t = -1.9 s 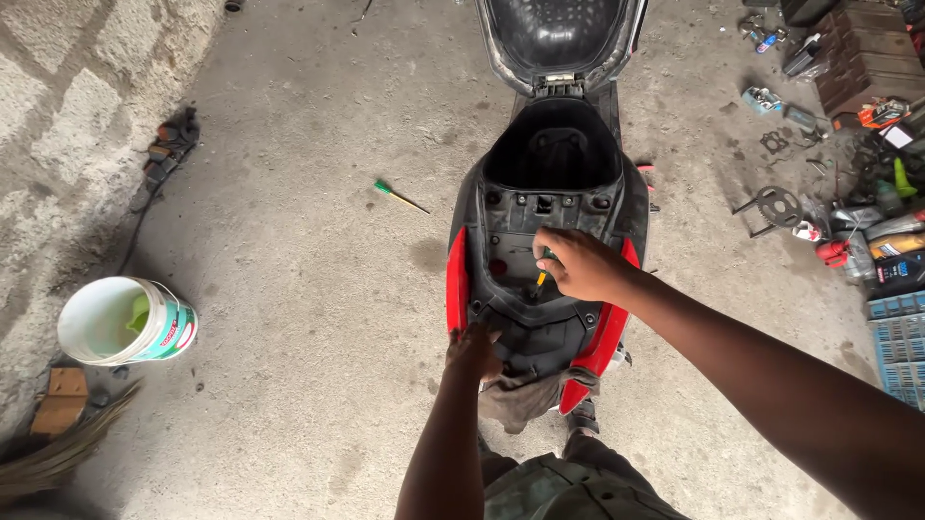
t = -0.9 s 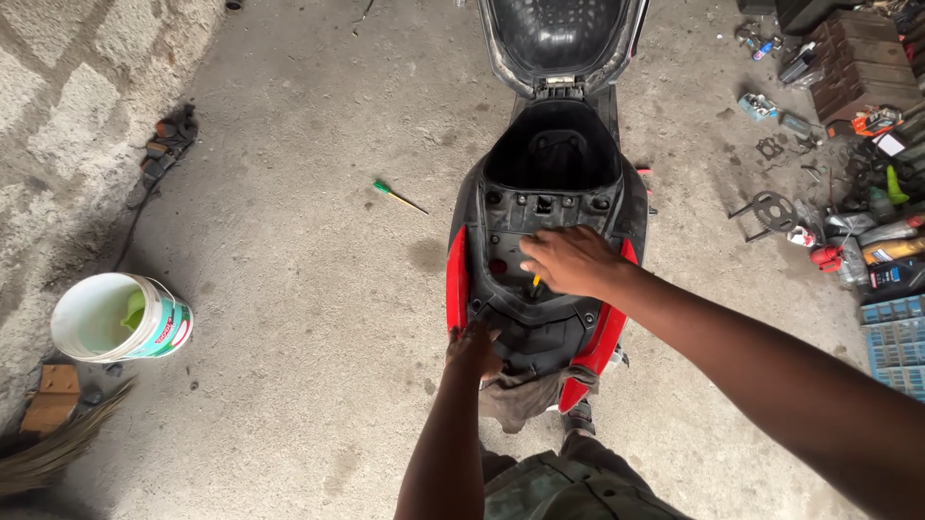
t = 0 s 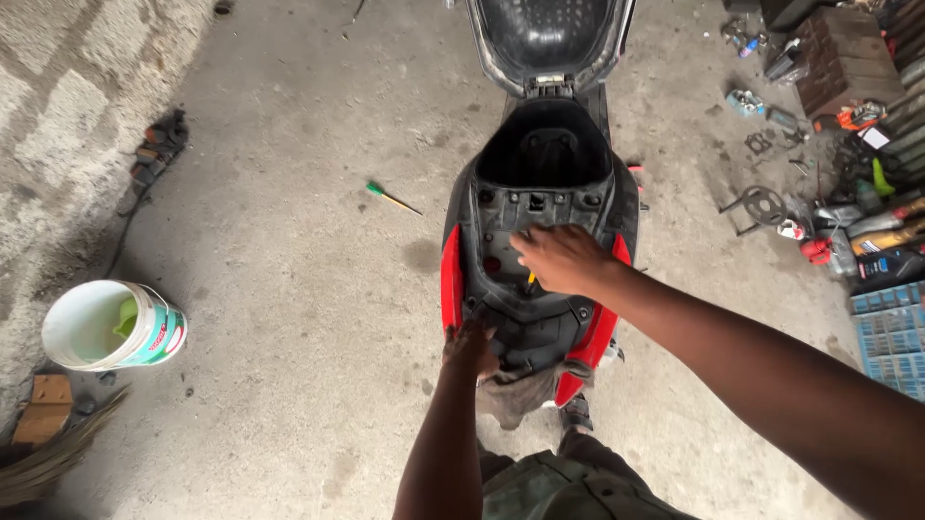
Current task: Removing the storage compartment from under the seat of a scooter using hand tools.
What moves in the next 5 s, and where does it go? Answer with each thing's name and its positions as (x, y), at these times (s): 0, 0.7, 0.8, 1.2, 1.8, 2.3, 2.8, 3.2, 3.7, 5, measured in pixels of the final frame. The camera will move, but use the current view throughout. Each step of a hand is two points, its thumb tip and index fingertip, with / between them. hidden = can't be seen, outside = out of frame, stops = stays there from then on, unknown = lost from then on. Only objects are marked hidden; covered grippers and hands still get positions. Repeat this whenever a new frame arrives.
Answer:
green-handled screwdriver with yellow shaft: (532, 274) (529, 280) (530, 280) hidden hidden hidden (524, 258) (521, 252) (520, 242) (600, 265)
right hand: (526, 264)/(523, 243) (527, 267)/(514, 248) (520, 263)/(523, 240) (533, 268)/(506, 245) (528, 263)/(508, 232) (525, 261)/(512, 227) (511, 255)/(509, 244) (522, 257)/(513, 240) (519, 249)/(509, 228) (594, 255)/(600, 243)

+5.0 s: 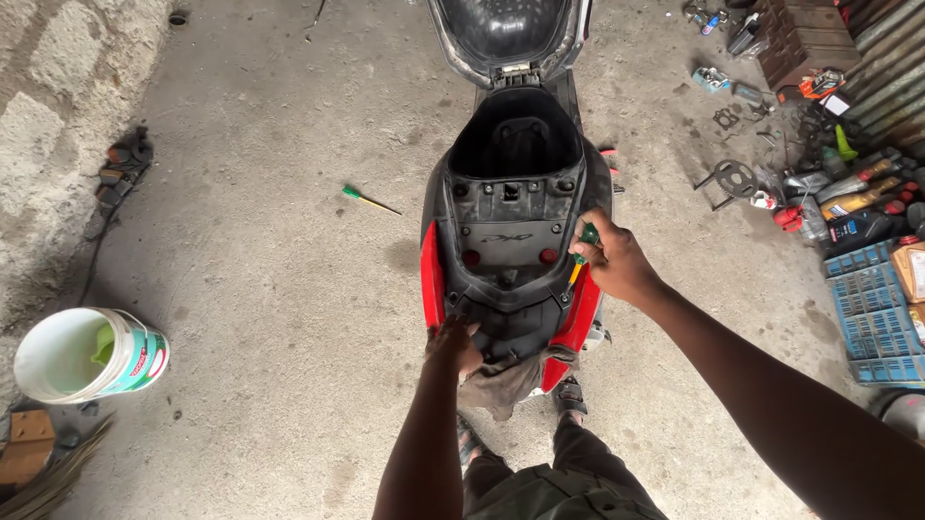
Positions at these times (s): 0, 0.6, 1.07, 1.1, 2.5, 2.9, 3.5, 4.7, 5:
green-handled screwdriver with yellow shaft: (581, 256) (579, 257) (578, 255) (576, 256) (703, 236) (768, 224) (841, 165) (789, 148) (770, 142)
left hand: (465, 356)/(477, 319) (575, 361)/(543, 297) (571, 363)/(546, 299) (571, 363)/(546, 299) (569, 312)/(548, 292) (618, 273)/(595, 260) (661, 183)/(640, 186) (729, 81)/(729, 85) (726, 140)/(723, 143)
right hand: (575, 246)/(579, 233) (580, 257)/(574, 242) (573, 254)/(571, 236) (571, 254)/(568, 235) (685, 227)/(696, 216) (741, 216)/(746, 209) (802, 166)/(807, 164) (785, 173)/(770, 172) (771, 171)/(755, 168)

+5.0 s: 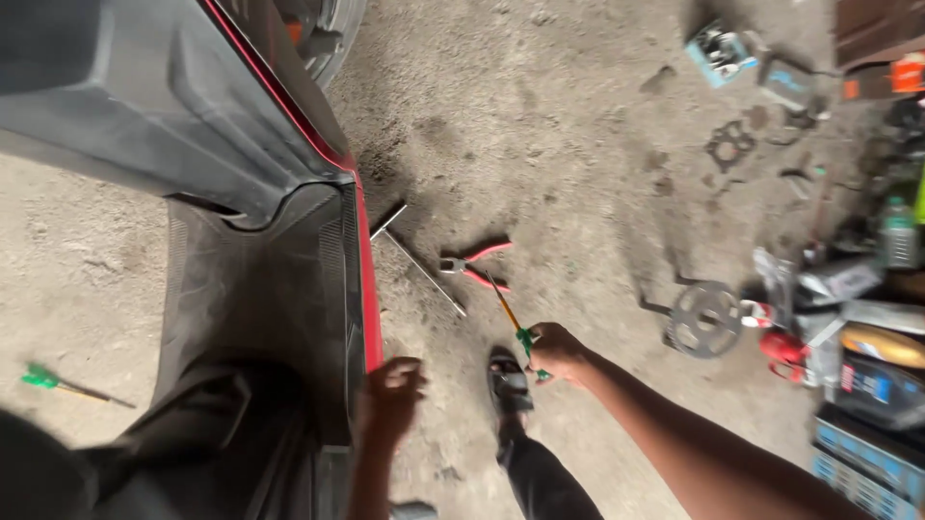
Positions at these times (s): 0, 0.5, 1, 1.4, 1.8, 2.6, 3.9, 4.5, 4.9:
green-handled screwdriver with yellow shaft: (516, 325) (511, 283) (492, 279) (434, 279) stops
metal T-handle socket wrench: (413, 260) (413, 260) (381, 260) (457, 237) (482, 280) (268, 323) (113, 380) (92, 375) (104, 368)
left hand: (420, 367)/(423, 364) (476, 296)/(461, 304) (450, 273)/(445, 277) (485, 264)/(488, 269) (497, 378)/(490, 366) outside outside outside outside
right hand: (534, 366)/(523, 343) (521, 325)/(509, 296) (506, 309)/(526, 270) (518, 258)/(523, 255) (493, 230)/(479, 243) outside outside outside outside

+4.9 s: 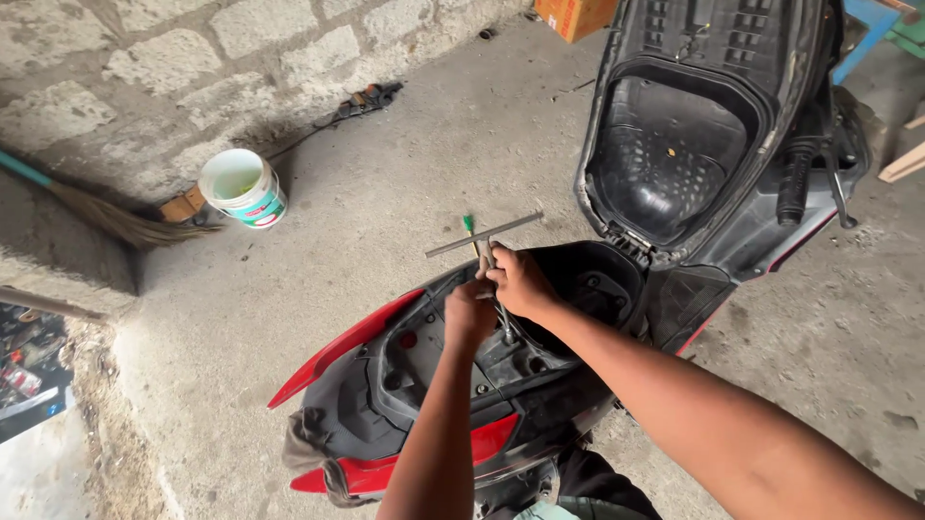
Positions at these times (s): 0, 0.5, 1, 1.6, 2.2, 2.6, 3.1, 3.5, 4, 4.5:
metal T-handle socket wrench: (491, 274) (502, 280) (500, 285) (498, 265) (484, 274) (468, 263) (465, 259) (467, 253) stops
left hand: (484, 299)/(493, 282) (488, 261)/(498, 237) (511, 240)/(497, 261) (467, 223)/(503, 211) (475, 216)/(491, 235) (461, 209)/(469, 231) (460, 213)/(469, 231) (453, 219)/(469, 232) (478, 251)/(475, 255) (478, 241)/(472, 245)
right hand: (488, 269)/(487, 258) (491, 279)/(495, 273) (492, 281)/(492, 268) (500, 297)/(507, 289) (489, 232)/(482, 207) (469, 229)/(448, 199) (467, 230)/(448, 199) (464, 210)/(465, 215) (476, 215)/(446, 192) (447, 218)/(483, 217)

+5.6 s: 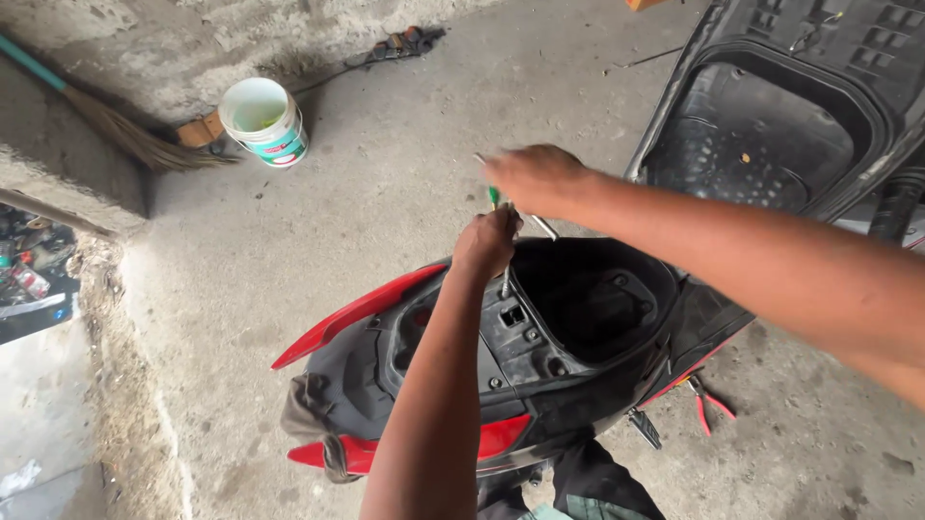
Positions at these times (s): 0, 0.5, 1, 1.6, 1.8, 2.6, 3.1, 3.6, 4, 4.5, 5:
metal T-handle socket wrench: (510, 234) (509, 234) (504, 232) (499, 234) (500, 230) (486, 223) (466, 228) (464, 222) stops
left hand: (515, 220)/(513, 220) (514, 218)/(507, 219) (510, 217)/(503, 222) (510, 218)/(500, 221) (506, 220)/(500, 222) (490, 220)/(488, 218) (473, 222)/(465, 204) (470, 216)/(461, 201) (464, 220)/(467, 222) (463, 218)/(462, 218) (470, 220)/(469, 216)
right hand: (505, 183)/(497, 171) (495, 184)/(469, 174) (495, 184)/(480, 177) (504, 210)/(517, 183) (474, 205)/(502, 184) (507, 218)/(475, 208) (485, 219)/(454, 204) (486, 213)/(452, 203) (457, 183)/(435, 162) (446, 161)/(484, 162) (433, 178)/(474, 176)

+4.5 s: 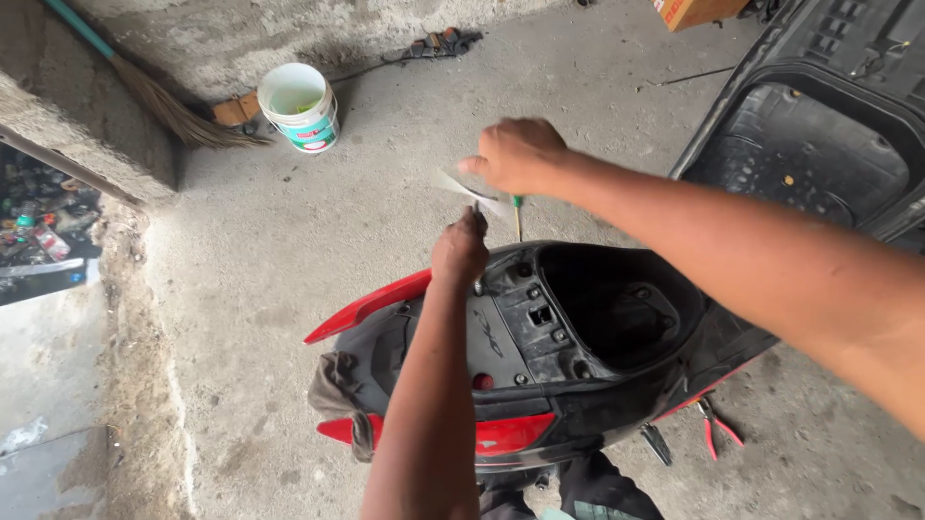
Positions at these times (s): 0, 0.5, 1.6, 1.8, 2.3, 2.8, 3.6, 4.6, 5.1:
metal T-handle socket wrench: (477, 233) (480, 226) (480, 230) (482, 233) (485, 229) (483, 227) (478, 230) (495, 256) (498, 272)
left hand: (478, 226)/(476, 226) (485, 228)/(483, 224) (483, 231)/(489, 223) (488, 229)/(489, 220) (484, 232)/(486, 220) (483, 232)/(486, 224) (480, 234)/(482, 229) (501, 244)/(495, 249) (509, 256)/(506, 261)
right hand: (466, 169)/(504, 172) (452, 185)/(493, 185) (488, 189)/(475, 162) (483, 222)/(497, 190) (476, 205)/(519, 215) (475, 195)/(512, 192) (470, 209)/(508, 202) (496, 220)/(480, 215) (498, 227)/(483, 226)

